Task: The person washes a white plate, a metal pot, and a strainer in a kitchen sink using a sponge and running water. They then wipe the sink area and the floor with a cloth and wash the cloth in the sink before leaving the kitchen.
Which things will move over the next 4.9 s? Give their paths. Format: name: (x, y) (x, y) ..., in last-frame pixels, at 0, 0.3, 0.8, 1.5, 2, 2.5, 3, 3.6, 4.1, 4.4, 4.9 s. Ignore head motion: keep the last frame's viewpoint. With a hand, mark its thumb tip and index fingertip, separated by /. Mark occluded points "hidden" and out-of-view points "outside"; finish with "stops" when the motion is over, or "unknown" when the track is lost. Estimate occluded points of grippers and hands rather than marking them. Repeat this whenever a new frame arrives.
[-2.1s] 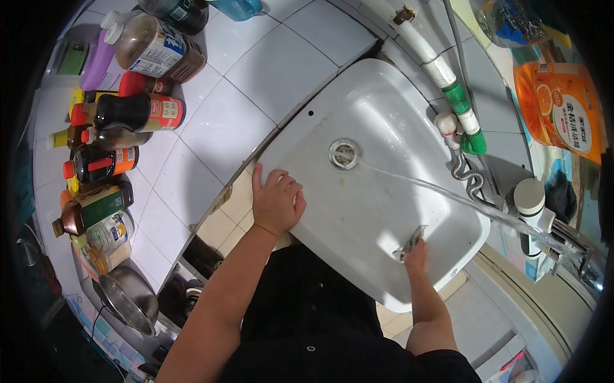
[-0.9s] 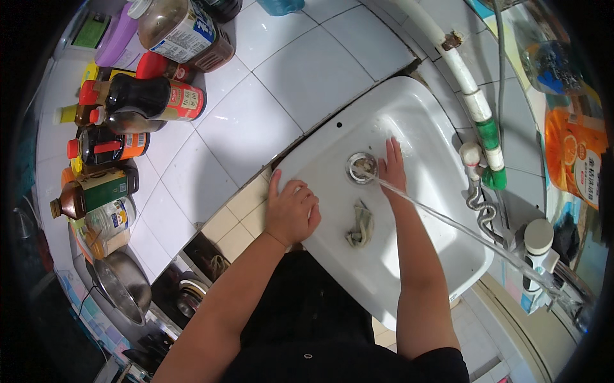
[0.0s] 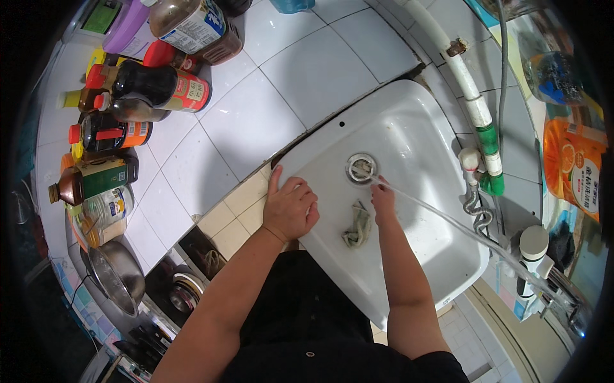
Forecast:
metal drain strainer: (361, 168) (361, 168) (361, 168) (391, 239) (439, 314) (431, 280) (448, 295) (374, 193) (362, 167) stops
left hand: (312, 203)/(313, 201) (312, 202)/(311, 202) (313, 203)/(311, 202) (316, 203)/(313, 201) (366, 270)/(362, 268) (364, 272)/(357, 274) (360, 269)/(355, 271) (352, 253)/(349, 250) (347, 238)/(346, 235) (392, 154)/(395, 154) (416, 188)/(411, 183)
right hand: (371, 186)/(376, 176) (362, 181)/(368, 172) (369, 176)/(375, 174) (392, 245)/(394, 244) (433, 318)/(434, 315) (426, 288)/(425, 288) (444, 302)/(445, 299) (382, 202)/(384, 201) (381, 171)/(378, 166) (411, 159)/(383, 154) (406, 200)/(386, 191)

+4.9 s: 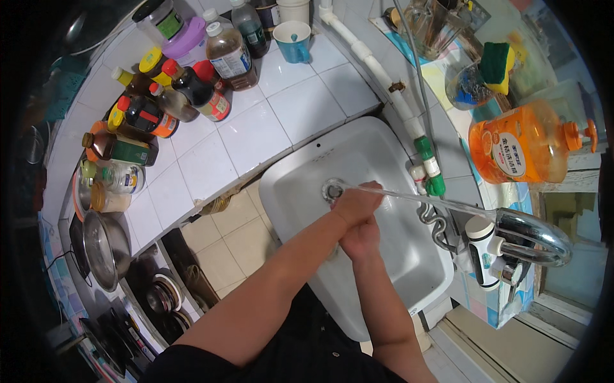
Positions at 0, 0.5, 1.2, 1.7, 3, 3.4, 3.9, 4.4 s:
pale green dishcloth: (333, 240) (336, 238) (344, 195) (359, 271) (318, 221) (233, 210) (200, 192) (259, 124)
left hand: (376, 201)/(373, 198) (334, 236)/(333, 224) (340, 192)/(342, 183) (362, 249)/(378, 242) (317, 236)/(306, 221) (213, 206)/(211, 188) (175, 197)/(181, 176) (200, 209)/(198, 193)
right hand: (365, 205)/(349, 198) (411, 273)/(414, 263) (503, 271)/(519, 263) (404, 281)/(410, 242) (334, 196)/(324, 199) (254, 223)/(261, 196) (235, 190)/(234, 160) (258, 142)/(259, 118)

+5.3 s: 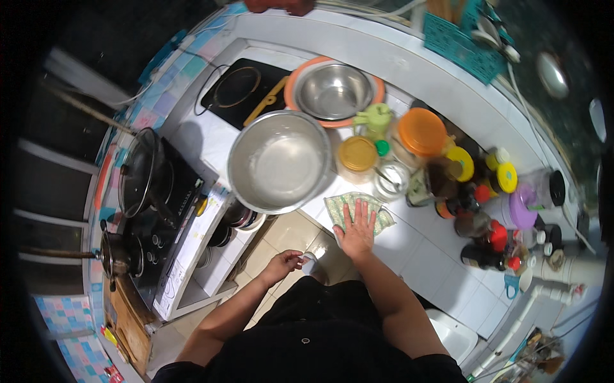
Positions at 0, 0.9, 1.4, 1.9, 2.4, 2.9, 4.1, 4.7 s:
pale green dishcloth: (357, 212) (340, 219) (327, 242) (294, 259) (234, 280) (180, 254) (167, 327) outside
left hand: (298, 259)/(303, 254) (260, 259)/(263, 254) (253, 310)/(254, 305) (240, 339)/(242, 334) (218, 355)/(219, 351) (206, 348)/(207, 344) (155, 328)/(154, 324) outside
right hand: (335, 228)/(347, 205) (344, 241)/(331, 233) (323, 240)/(323, 233) (289, 260)/(290, 257) (229, 282)/(226, 276) (176, 263)/(172, 254) (157, 326)/(156, 320) outside

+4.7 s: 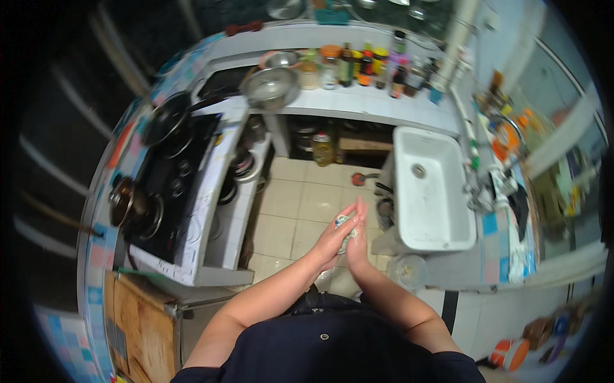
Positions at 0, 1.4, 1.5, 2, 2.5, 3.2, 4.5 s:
pale green dishcloth: (345, 233) (469, 191) (472, 187) (495, 163) (514, 141) stops
dark gray cloth: (519, 209) (519, 209) (519, 209) (519, 209) (519, 209) (517, 201) (446, 140)
left hand: (353, 215)/(355, 209) (482, 174)/(476, 185) (486, 169)/(484, 184) (504, 146)/(504, 152) (523, 123)/(521, 122) (520, 116)/(524, 110) (452, 136)/(451, 140)
right hand: (357, 215)/(356, 200) (476, 199)/(479, 200) (482, 196)/(484, 198) (488, 209)/(492, 203) (489, 234)/(488, 231) (509, 212)/(524, 201) (506, 200)/(514, 192)

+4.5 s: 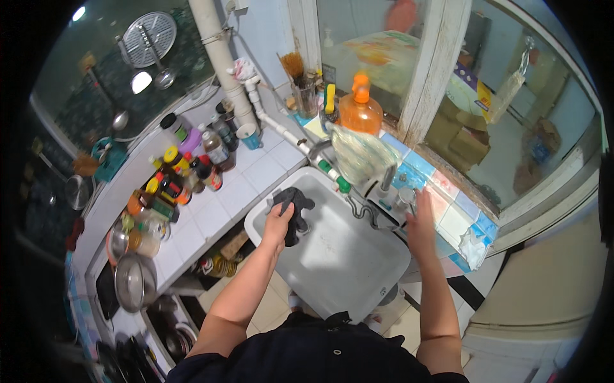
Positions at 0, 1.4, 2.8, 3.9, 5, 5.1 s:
dark gray cloth: (292, 211) (298, 202) (302, 213) (309, 208) (303, 217) (306, 219)
curved chrome faucet spout: (322, 147) (348, 168) (328, 160) stops
left hand: (293, 202)/(297, 204) (298, 190)/(308, 196) (307, 192)/(311, 206) (313, 193)/(314, 198) (310, 208)/(316, 214) (310, 211)/(318, 219)
right hand: (411, 214)/(415, 194) (345, 192)/(347, 186) (317, 211)/(312, 206) (328, 201)/(321, 198) (320, 203)/(328, 205) (334, 208)/(351, 212)

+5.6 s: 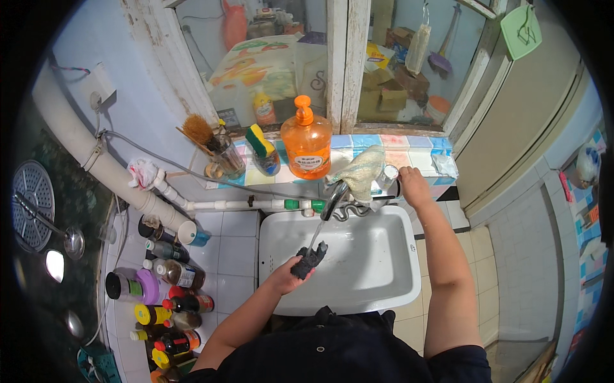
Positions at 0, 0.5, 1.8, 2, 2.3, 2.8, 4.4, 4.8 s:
dark gray cloth: (309, 260) (311, 261) (319, 278) (322, 274) (323, 262) (329, 264) (318, 257) (329, 256)
left hand: (299, 257)/(309, 258) (299, 258)/(309, 257) (332, 279)/(335, 274) (335, 279)/(329, 267) (327, 274)/(316, 258) (325, 259)/(342, 271) (325, 274)/(320, 273) (337, 272)/(332, 271)
right hand: (402, 179)/(403, 175) (393, 184)/(398, 184) (315, 250)/(311, 250) (317, 248)/(314, 246) (322, 241)/(324, 239) (345, 247)/(325, 230) (371, 215)/(382, 206) (358, 232)/(373, 222)

